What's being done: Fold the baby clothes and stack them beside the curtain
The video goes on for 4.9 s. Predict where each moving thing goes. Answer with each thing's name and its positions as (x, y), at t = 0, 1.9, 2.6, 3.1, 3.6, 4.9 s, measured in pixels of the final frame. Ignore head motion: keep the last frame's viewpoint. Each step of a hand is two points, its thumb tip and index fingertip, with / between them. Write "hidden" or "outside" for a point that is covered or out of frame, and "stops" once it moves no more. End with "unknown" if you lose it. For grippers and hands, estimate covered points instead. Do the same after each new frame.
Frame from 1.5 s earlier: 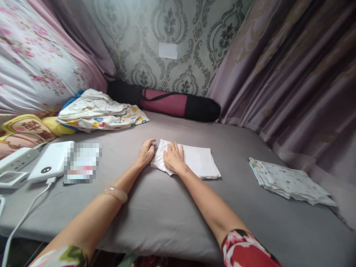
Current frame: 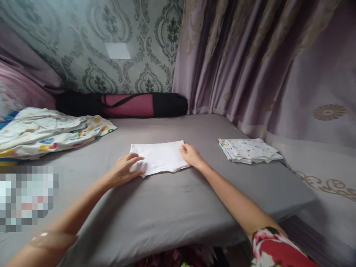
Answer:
folded white baby garment: (159, 158) (223, 147) (254, 143) (250, 148) (246, 148) (225, 140)
left hand: (144, 170)/(145, 159) (205, 130)/(201, 129) (238, 137)/(234, 136) (230, 146)/(229, 145) (236, 150)/(229, 148) (154, 145)/(154, 144)
right hand: (181, 150)/(179, 147) (242, 146)/(243, 145) (276, 137)/(274, 136) (273, 142)/(271, 142) (266, 142)/(264, 142) (227, 147)/(225, 140)

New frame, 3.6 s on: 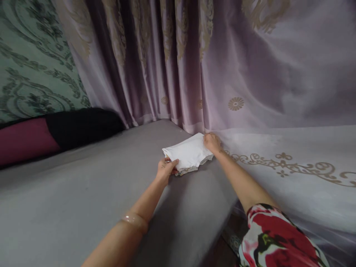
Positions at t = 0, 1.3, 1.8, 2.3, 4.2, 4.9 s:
folded white baby garment: (189, 152) (162, 166) stops
left hand: (179, 159)/(173, 159) (46, 213)/(46, 210) unknown
right hand: (205, 138)/(204, 137) (174, 155)/(171, 147) unknown

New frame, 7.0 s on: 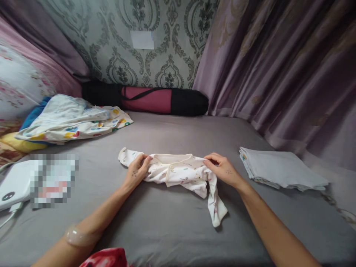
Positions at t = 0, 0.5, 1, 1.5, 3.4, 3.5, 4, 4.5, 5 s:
cream printed long-sleeved baby shirt: (175, 171) (175, 171) (173, 167) (162, 112) (157, 142) (152, 168) (167, 190) (170, 165) (169, 154)
left hand: (152, 157)/(151, 162) (153, 158)/(151, 161) (148, 147)/(148, 149) (129, 70)/(129, 75) (93, 96)/(97, 89) (78, 99)/(88, 96) (155, 144)/(154, 148) (159, 134)/(156, 137) (159, 126)/(156, 128)
right hand: (205, 161)/(203, 162) (195, 160)/(193, 161) (192, 155)/(193, 158) (210, 85)/(208, 92) (229, 107)/(217, 97) (227, 112)/(212, 109) (188, 150)/(190, 152) (186, 137)/(188, 138) (186, 130)/(187, 131)

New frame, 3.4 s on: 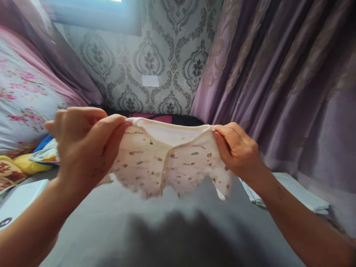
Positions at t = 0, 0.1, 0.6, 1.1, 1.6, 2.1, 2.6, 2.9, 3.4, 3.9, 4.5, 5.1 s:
cream printed long-sleeved baby shirt: (166, 162) (163, 182) (168, 216) (170, 188) (169, 176) (168, 176) (170, 175) stops
left hand: (126, 130)/(127, 124) (121, 133)/(123, 130) (157, 165)/(155, 169) (160, 155)/(157, 158) (160, 148)/(157, 149) (167, 158)/(165, 152) (174, 155)/(176, 152) (191, 158)/(195, 157) (191, 159)/(193, 155) (196, 163)/(195, 157) (193, 155)/(194, 156) (194, 154)/(192, 153)
right hand: (217, 136)/(208, 129) (215, 140)/(206, 137) (188, 172)/(189, 173) (186, 158)/(187, 159) (185, 152)/(186, 152) (183, 151)/(184, 151) (211, 169)/(215, 176) (206, 181)/(210, 177) (221, 165)/(216, 164) (230, 175)/(224, 175) (223, 164)/(223, 165) (227, 166)/(225, 166)

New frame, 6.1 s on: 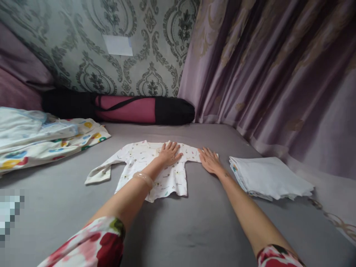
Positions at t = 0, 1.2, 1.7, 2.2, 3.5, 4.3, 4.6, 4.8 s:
cream printed long-sleeved baby shirt: (155, 169) (159, 165) (161, 165) (161, 166) (154, 167) stops
left hand: (182, 154)/(180, 146) (104, 172)/(97, 173) (77, 165)/(87, 163) (90, 157)/(86, 158) (116, 197)/(118, 192) (116, 194)/(116, 190) (114, 197)/(116, 187) (114, 197)/(119, 188)
right hand: (200, 156)/(198, 149) (139, 149)/(138, 143) (125, 155)/(130, 146) (125, 156)/(129, 146) (184, 193)/(183, 183) (187, 191)/(184, 184) (191, 191)/(186, 184) (192, 192)/(186, 184)

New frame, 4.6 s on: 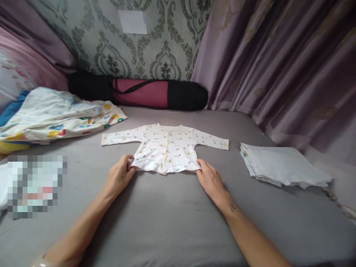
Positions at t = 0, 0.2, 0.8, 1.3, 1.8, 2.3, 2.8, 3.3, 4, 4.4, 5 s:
left hand: (135, 167)/(135, 160) (134, 167)/(137, 161) (134, 167)/(138, 163) (140, 167)/(144, 164) (203, 175)/(199, 171) (205, 175)/(202, 163) (218, 218)/(220, 197) (153, 170)/(161, 165) (162, 161)/(161, 165) (168, 169)/(169, 171) (169, 175)/(167, 182)
right hand: (201, 170)/(196, 164) (202, 170)/(196, 164) (204, 168)/(197, 160) (202, 162)/(195, 162) (202, 143)/(196, 142) (200, 142)/(196, 143) (180, 148)/(182, 139) (166, 175)/(166, 169) (175, 152)/(174, 155) (172, 155)/(170, 158) (167, 164)/(165, 171)

